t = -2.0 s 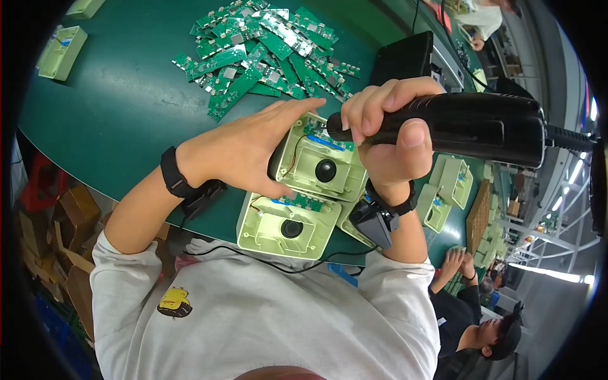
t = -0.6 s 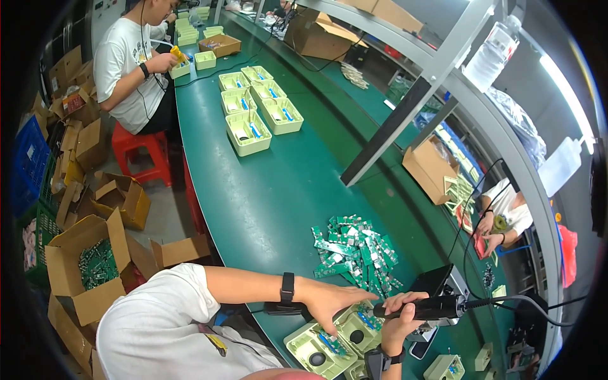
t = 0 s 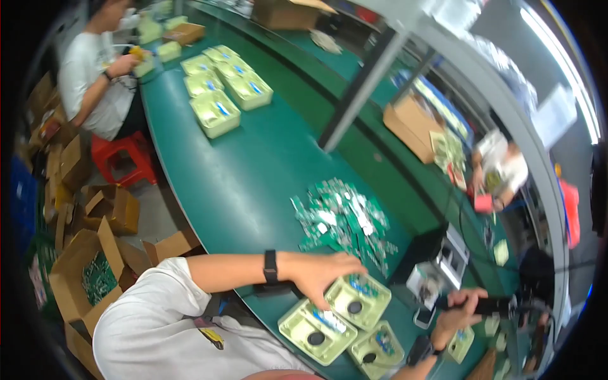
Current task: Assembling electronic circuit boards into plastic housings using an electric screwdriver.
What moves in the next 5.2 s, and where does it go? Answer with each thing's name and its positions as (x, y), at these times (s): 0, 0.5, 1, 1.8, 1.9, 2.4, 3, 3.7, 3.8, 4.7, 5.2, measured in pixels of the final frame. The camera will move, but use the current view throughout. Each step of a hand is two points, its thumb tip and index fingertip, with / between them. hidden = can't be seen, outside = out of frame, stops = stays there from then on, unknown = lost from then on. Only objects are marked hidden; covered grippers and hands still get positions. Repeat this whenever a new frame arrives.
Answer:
black electric screwdriver: (480, 305) (487, 297) (430, 360) (440, 350) (457, 346) (450, 342) (377, 346) (367, 351) (388, 352) (450, 341) (440, 343)
pale green speaker housing: (317, 331) (322, 326) (320, 325) (322, 323) (323, 323) (321, 325) (311, 323) (313, 320) (316, 320) (328, 324) (329, 322)
left hand: (326, 309)/(367, 271) (321, 302)/(363, 270) (321, 299)/(366, 271) (324, 302)/(366, 272) (324, 302)/(366, 272) (330, 302)/(369, 272) (331, 300)/(365, 272) (334, 301)/(368, 273) (329, 301)/(366, 272) (317, 298)/(358, 270) (315, 298)/(358, 268)
right hand: (477, 291)/(473, 295) (482, 282)/(476, 279) (413, 373)/(419, 343) (421, 371)/(418, 340) (449, 361)/(441, 335) (451, 353)/(443, 328) (349, 365)/(357, 327) (338, 368)/(348, 328) (366, 372)/(374, 335) (438, 350)/(435, 329) (426, 350)/(429, 331)

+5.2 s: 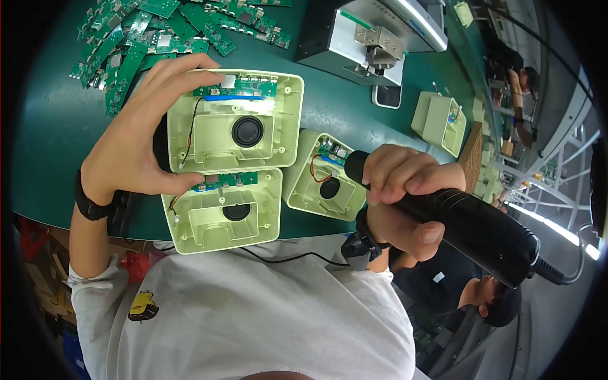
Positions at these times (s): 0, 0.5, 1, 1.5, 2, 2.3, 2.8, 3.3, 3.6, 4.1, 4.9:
black electric screwdriver: (451, 218) (516, 117) (465, 228) (459, 234) (441, 157) (447, 178) stops
pale green speaker housing: (236, 122) (232, 122) (235, 120) (222, 115) (355, 122) (326, 98) (214, 62) (276, 139) (327, 166) (418, 242) (463, 180)
pale green speaker housing: (224, 209) (226, 211) (229, 209) (220, 206) (339, 203) (333, 190) (334, 186) (341, 186) (350, 194) (414, 180) (448, 173)
pale green speaker housing: (328, 177) (328, 177) (328, 177) (328, 177) (328, 177) (328, 177) (328, 177) (328, 177) (347, 202) (402, 182) (434, 171)
left hand: (190, 171)/(219, 80) (194, 174)/(219, 82) (181, 170)/(214, 75) (176, 167)/(197, 62) (310, 166)/(343, 89) (293, 154)/(305, 85) (204, 68)/(219, 24) (275, 161)/(289, 70) (271, 153)/(288, 105) (402, 228)/(407, 209) (356, 129)/(374, 91)
right hand: (426, 259)/(423, 186) (538, 130)/(501, 81) (460, 247)/(450, 204) (450, 256)/(441, 209) (426, 158)/(434, 160) (331, 222)/(371, 188) (306, 212)/(369, 182) (306, 227)/(368, 177) (344, 234)/(372, 189) (408, 259)/(413, 235) (444, 229)/(448, 221)

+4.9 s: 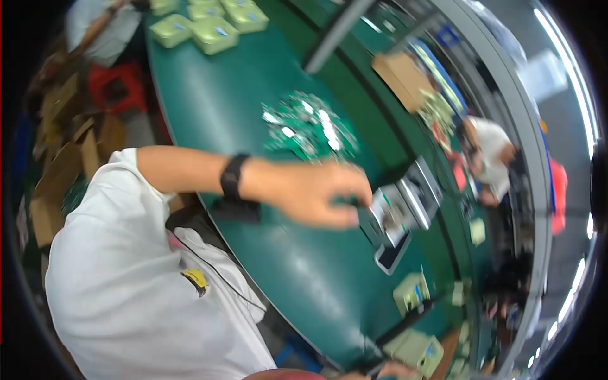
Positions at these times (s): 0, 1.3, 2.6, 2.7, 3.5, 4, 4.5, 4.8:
pale green speaker housing: (427, 353) (429, 336) stops
pale green speaker housing: (414, 350) (416, 330) stops
pale green speaker housing: (401, 346) (405, 325) stops
pale green speaker housing: (215, 34) (182, 40) (227, 172) (235, 177) (318, 266) (308, 262) (308, 264) (348, 289)
pale green speaker housing: (171, 30) (136, 39) (163, 139) (181, 146) (180, 151) stops
pale green speaker housing: (205, 10) (173, 15) (211, 106) (223, 114) (214, 115) stops
green circuit board: hidden (258, 142) (316, 260) (321, 267) (359, 285) (316, 248) (319, 250) (358, 278)
left hand: (349, 221)/(364, 209) (166, 35)/(161, 25) (210, 151)/(205, 116) (202, 168)/(217, 114) (276, 259)/(323, 233) (275, 268)/(307, 243) (279, 273)/(315, 246) (245, 231)/(280, 184)
right hand: outside (274, 150)/(275, 132) (322, 276)/(325, 270) (324, 282)/(329, 277) (354, 300)/(359, 301) (321, 264)/(324, 261) (323, 264)/(326, 264) (361, 292)/(367, 287)

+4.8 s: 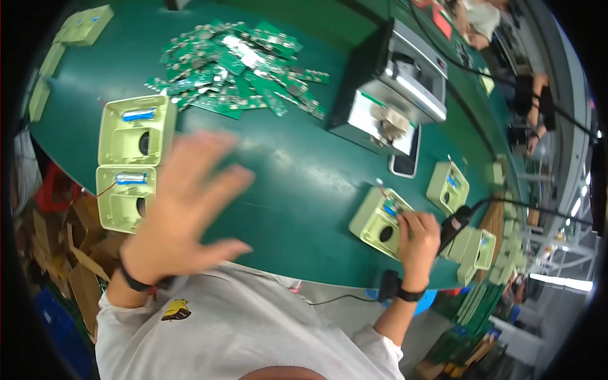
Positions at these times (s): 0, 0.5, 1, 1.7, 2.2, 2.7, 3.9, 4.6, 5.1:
black electric screwdriver: (454, 226) (454, 226) (454, 226) (454, 226) (454, 226) (454, 226) (454, 226) (477, 237) (492, 245)
pale green speaker housing: (127, 199) (143, 205) (187, 203) (276, 196) (274, 191) (267, 209) (243, 232) (272, 219) (291, 211)
pale green speaker housing: (136, 130) (136, 130) (136, 130) (136, 130) (136, 130) (136, 130) (152, 159) (148, 149) (141, 158)
green circuit board: hidden hidden (288, 178) (283, 171) (284, 166) (281, 185) hidden hidden (301, 182)
left hand: (238, 241)/(240, 171) (114, 205)/(93, 174) (177, 236)/(160, 195) (250, 226)/(265, 155) (254, 225)/(270, 167) (251, 250)/(265, 192) (142, 178)/(126, 151) (182, 173)/(142, 121) (273, 219)/(291, 160)
right hand: (400, 220)/(406, 214) (258, 95)/(266, 94) (304, 194)/(306, 192) (306, 189)/(301, 185) (303, 185)/(297, 178) (265, 128)/(263, 118) (157, 137)/(158, 135) (406, 92)/(426, 84) (487, 226)/(495, 222)

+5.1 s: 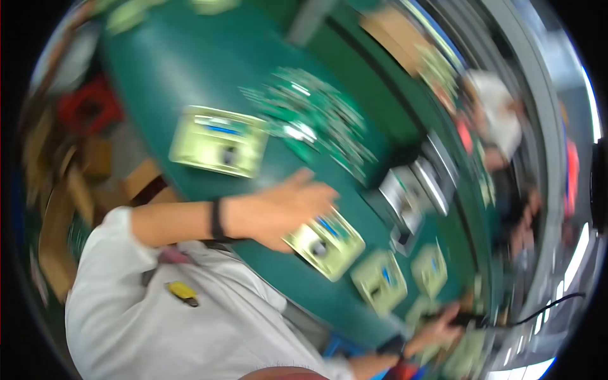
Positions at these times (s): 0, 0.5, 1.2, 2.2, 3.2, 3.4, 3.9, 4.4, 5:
black electric screwdriver: (458, 319) (484, 243) (445, 245) (445, 228) (443, 228) (437, 221) (438, 222) (438, 223) (479, 235)
pale green speaker housing: (325, 242) (349, 238) (347, 234) (354, 229) (353, 233) (350, 229) (350, 230) (348, 230) (332, 230)
green circuit board: (334, 226) (349, 224) (351, 221) (357, 213) (354, 215) (352, 210) (353, 211) (352, 210) (334, 207)
left hand: (297, 246)/(336, 207) (311, 249)/(352, 213) (313, 247)/(351, 215) (325, 246)/(355, 185) (324, 247)/(351, 183) (325, 248)/(354, 184) (324, 248)/(354, 182) (323, 246)/(354, 184) (328, 265)/(375, 239)
right hand: (457, 304)/(464, 303) (479, 227)/(468, 219) (431, 240)/(425, 229) (425, 216)/(426, 207) (404, 202)/(406, 198) (408, 203)/(407, 196) (406, 202)/(407, 194) (402, 204)/(403, 194) (467, 223)/(459, 218)

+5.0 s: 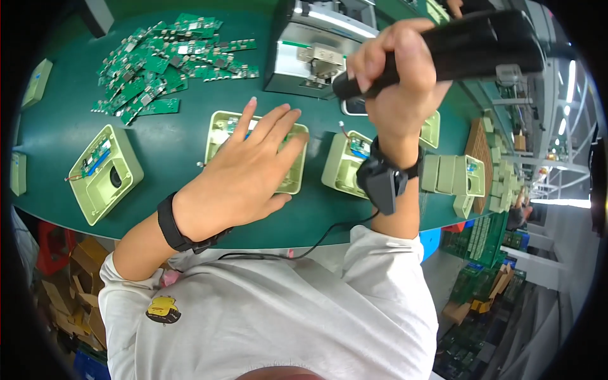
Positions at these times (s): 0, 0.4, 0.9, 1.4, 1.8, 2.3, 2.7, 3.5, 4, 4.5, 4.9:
black electric screwdriver: (447, 52) (458, 152) (448, 149) (448, 152) (443, 147) (481, 50) (435, 42) (369, 105) (444, 64) (428, 116) (419, 124)
pale green speaker housing: (350, 164) (350, 164) (364, 168) (355, 166) (351, 167) (299, 158) (291, 152) stops
pale green speaker housing: (257, 152) (245, 152) (245, 152) (245, 152) (245, 152) (245, 152) (245, 152) (245, 152) (245, 152) (206, 162) (204, 165)
green circuit board: (360, 145) (360, 145) (360, 145) (360, 145) (360, 145) (300, 136) (296, 131) (278, 127) (290, 129) stops
green circuit board: (242, 126) (248, 127) (248, 127) (248, 127) (248, 127) (248, 127) (248, 127) (248, 127) (248, 127) (203, 135) (201, 137)
left hand: (277, 192)/(306, 131) (308, 195)/(336, 162) (310, 192)/(339, 165) (313, 191)/(339, 166) (316, 190)/(336, 164) (281, 193)/(271, 150) (279, 193)/(266, 149) (278, 195)/(263, 165) (226, 200)/(230, 128) (177, 190)/(179, 113) (174, 195)/(171, 126)
right hand: (411, 41)/(396, 41) (440, 140)/(428, 130) (430, 139)/(417, 130) (440, 147)/(421, 134) (445, 141)/(421, 129) (527, 71)/(472, 21) (432, 19)/(398, 17) (315, 130)/(313, 97) (438, 53)/(425, 39) (409, 110)/(398, 100) (399, 122)/(381, 110)

